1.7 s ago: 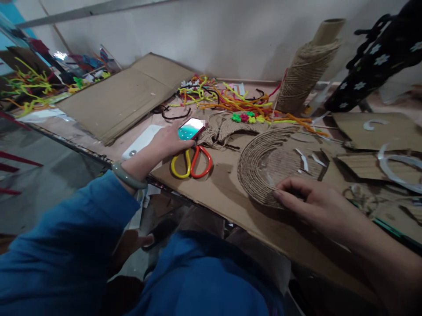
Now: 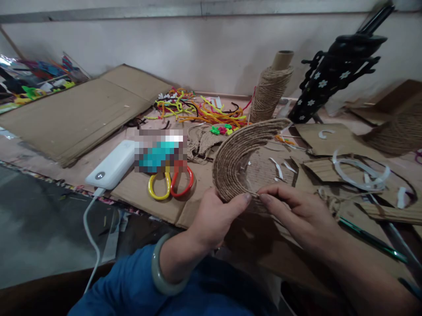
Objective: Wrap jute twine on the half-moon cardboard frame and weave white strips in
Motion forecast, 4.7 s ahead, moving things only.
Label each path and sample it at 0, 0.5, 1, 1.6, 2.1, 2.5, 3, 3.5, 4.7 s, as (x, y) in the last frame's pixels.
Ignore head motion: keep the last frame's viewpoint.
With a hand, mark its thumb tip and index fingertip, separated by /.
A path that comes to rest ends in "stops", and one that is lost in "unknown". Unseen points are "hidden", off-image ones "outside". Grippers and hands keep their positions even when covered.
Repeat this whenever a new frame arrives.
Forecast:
jute-wrapped half-moon cardboard frame: (231, 156) (233, 158) (233, 158) (231, 158) (229, 159) (233, 162) (238, 164) (235, 163) (238, 169)
left hand: (254, 194)/(258, 183) (253, 196)/(257, 188) (252, 196)/(253, 185) (253, 195)/(254, 184) (251, 194)/(252, 188) (254, 197)/(252, 190) (259, 203)/(258, 192) (256, 200)/(255, 191) (259, 204)/(260, 192)
right hand: (261, 195)/(253, 201) (258, 197)/(256, 205) (262, 199)/(256, 204) (263, 205)/(252, 205) (269, 205)/(258, 208) (274, 202)/(266, 206) (264, 195)/(257, 198) (266, 205)/(260, 212) (266, 202)/(256, 208)

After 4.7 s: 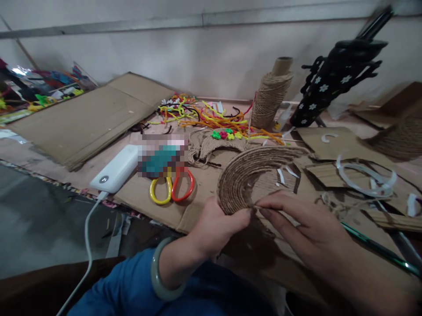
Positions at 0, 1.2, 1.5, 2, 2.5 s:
jute-wrapped half-moon cardboard frame: (237, 173) (239, 165) (259, 166) (250, 177) (248, 179)
left hand: (258, 209)/(259, 197) (259, 200)/(264, 187) (214, 186)/(209, 174) (177, 157)/(172, 136) unknown
right hand: (265, 207)/(255, 213) (259, 209)/(254, 192) (279, 193)/(276, 180) (275, 194)/(271, 183) (164, 208)/(167, 201)

